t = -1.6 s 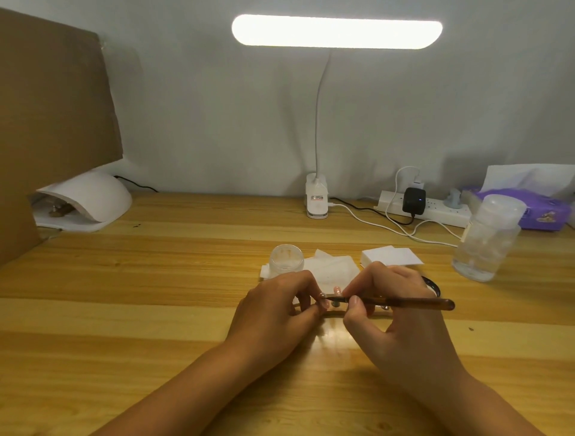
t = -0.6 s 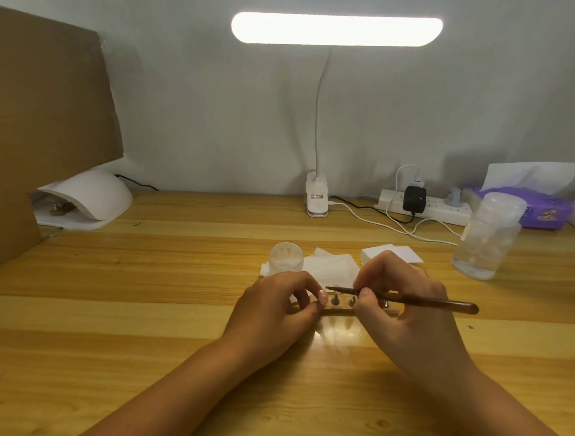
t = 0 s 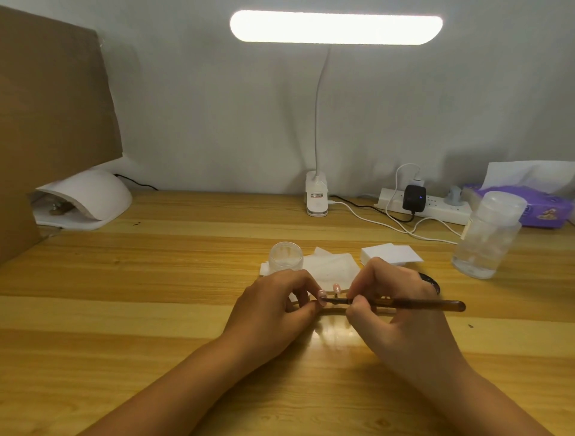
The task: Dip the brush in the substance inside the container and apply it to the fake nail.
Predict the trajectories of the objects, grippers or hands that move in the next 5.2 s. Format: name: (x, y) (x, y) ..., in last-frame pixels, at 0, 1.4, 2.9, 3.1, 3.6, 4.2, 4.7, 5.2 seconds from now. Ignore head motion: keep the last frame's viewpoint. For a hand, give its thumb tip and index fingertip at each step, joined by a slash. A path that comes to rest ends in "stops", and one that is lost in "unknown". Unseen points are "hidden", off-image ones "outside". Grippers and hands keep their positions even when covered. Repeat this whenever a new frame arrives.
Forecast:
brown-handled nail brush: (394, 303) (404, 293) (391, 305) (395, 308) (419, 286) (418, 256) (408, 260) (416, 257)
left hand: (322, 304)/(324, 299) (326, 305)/(323, 302) (324, 304)/(326, 298) (326, 304)/(324, 298) (324, 305)/(326, 301) (331, 298)/(330, 291) stops
right hand: (349, 299)/(351, 301) (355, 279)/(360, 273) (349, 297)/(356, 300) (350, 301)/(358, 305) (366, 270)/(366, 269) (378, 257)/(375, 263) (370, 263)/(364, 267) (378, 260)/(372, 263)

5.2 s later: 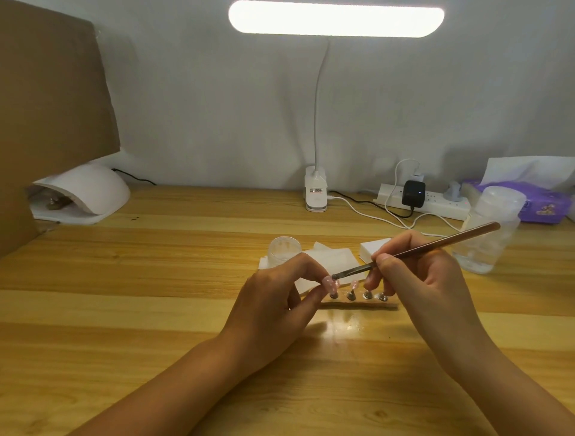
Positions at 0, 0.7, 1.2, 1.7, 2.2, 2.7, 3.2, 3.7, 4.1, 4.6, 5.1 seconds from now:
brown-handled nail brush: (415, 251) (414, 265) (422, 266) (418, 277) (418, 279) (412, 274) (420, 274) (422, 272) (412, 276) (411, 274) (419, 280)
pink fake nail on metal peg: (329, 285) (321, 274) (321, 275) (325, 270) (325, 270) (323, 271) (324, 274) (321, 271) stops
left hand: (327, 289)/(331, 286) (323, 281)/(316, 279) (323, 280)/(318, 278) (316, 279)/(324, 271) (317, 280)/(322, 273) (316, 280)/(324, 277) (319, 279)/(325, 279) (319, 274)/(323, 277) (321, 273)/(324, 276) (320, 272)/(324, 277) (315, 274)/(320, 274)
right hand: (377, 255)/(371, 257) (368, 260)/(357, 257) (376, 271)/(362, 271) (369, 268)/(356, 263) (366, 274)/(355, 270) (361, 266)/(356, 262) (375, 270)/(360, 272) (367, 260)/(369, 268) (362, 267)/(361, 272) (362, 262)/(360, 270) (357, 270)/(359, 263)

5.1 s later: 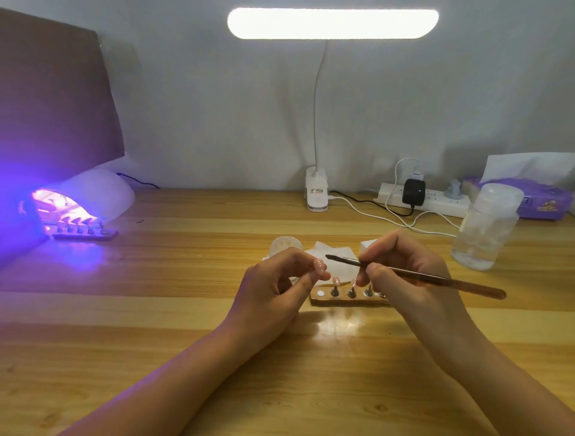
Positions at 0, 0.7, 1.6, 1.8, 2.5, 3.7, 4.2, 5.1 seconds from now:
brown-handled nail brush: (416, 275) (421, 282) (408, 296) (403, 302) (404, 294) (407, 289) (410, 271) (414, 259)
pink fake nail on metal peg: (320, 267) (319, 267) (324, 271) (322, 272) (322, 271) (319, 270) (324, 280) (320, 287)
left hand: (315, 271)/(320, 271) (312, 270)/(320, 268) (317, 275)/(322, 276) (317, 277)/(322, 273) (315, 273)/(321, 273) (315, 273)/(320, 273) (320, 285)/(325, 287) (325, 298)/(322, 289)
right hand: (356, 267)/(358, 259) (364, 275)/(359, 262) (354, 283)/(352, 272) (349, 289)/(346, 281) (351, 283)/(349, 276) (348, 274)/(353, 278) (365, 259)/(360, 249) (368, 263)/(361, 260)

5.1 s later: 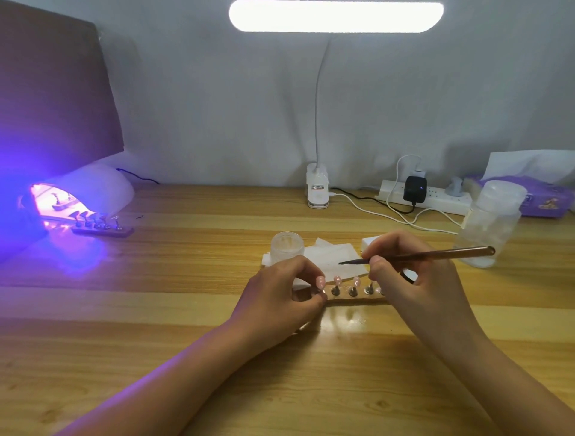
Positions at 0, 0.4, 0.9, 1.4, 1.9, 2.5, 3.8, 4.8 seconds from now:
brown-handled nail brush: (417, 256) (419, 249) (409, 264) (400, 273) (403, 273) (421, 251) (402, 268) (398, 263)
pink fake nail on metal peg: (321, 284) (317, 295) stops
left hand: (326, 295)/(324, 286) (327, 306)/(328, 290) (340, 299)/(334, 292) (340, 301)/(338, 298) (338, 301)/(335, 295) stops
right hand: (370, 260)/(364, 257) (378, 238)/(364, 251) (367, 250)/(365, 267) (358, 253)/(361, 275) (360, 263)/(364, 279) (367, 256)/(369, 267) (353, 264)/(357, 276) (354, 262)/(356, 277)

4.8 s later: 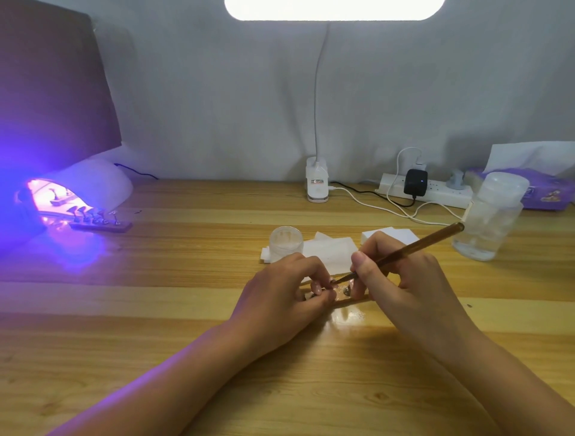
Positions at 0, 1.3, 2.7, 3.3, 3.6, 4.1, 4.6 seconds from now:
brown-handled nail brush: (397, 255) (412, 242) (397, 256) (401, 245) (397, 247) (409, 241) (411, 241)
wooden nail stand with pegs: (346, 297) (331, 298) (336, 297) stops
left hand: (338, 295)/(332, 290) (323, 305)/(320, 285) (338, 291)/(331, 287) stops
right hand: (352, 255)/(355, 270) (363, 243)/(360, 255) (350, 261)/(354, 270) (356, 245)/(364, 256) (354, 247)/(361, 260) (366, 241)/(369, 251) (364, 243)/(371, 249)

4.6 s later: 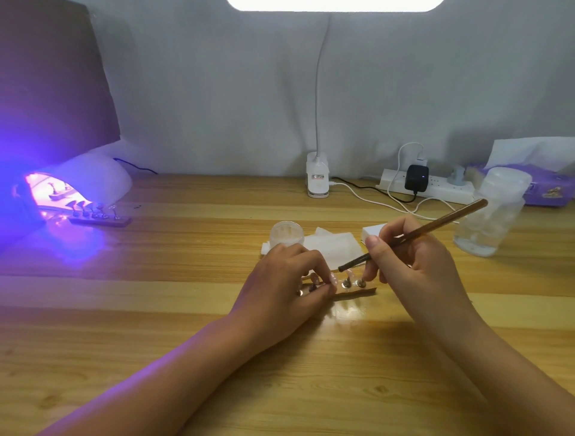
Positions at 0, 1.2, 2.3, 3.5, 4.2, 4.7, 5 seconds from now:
brown-handled nail brush: (412, 236) (398, 260) (426, 238) (410, 242) (393, 251) (390, 250) (388, 251)
small translucent jar: (287, 235) (287, 235) (287, 235) (288, 235) (322, 250) (326, 254) (327, 256)
left hand: (336, 287)/(332, 283) (337, 286)/(330, 283) (338, 286)/(333, 281) (301, 244)/(278, 218) (335, 270)/(314, 227) (338, 276)/(318, 231) (339, 277)/(320, 233)
right hand: (365, 237)/(372, 244) (344, 265)/(356, 264) (368, 242)/(375, 248) (369, 233)/(374, 230) (352, 243)/(364, 247) (351, 246)/(361, 248) (350, 248)/(360, 249)

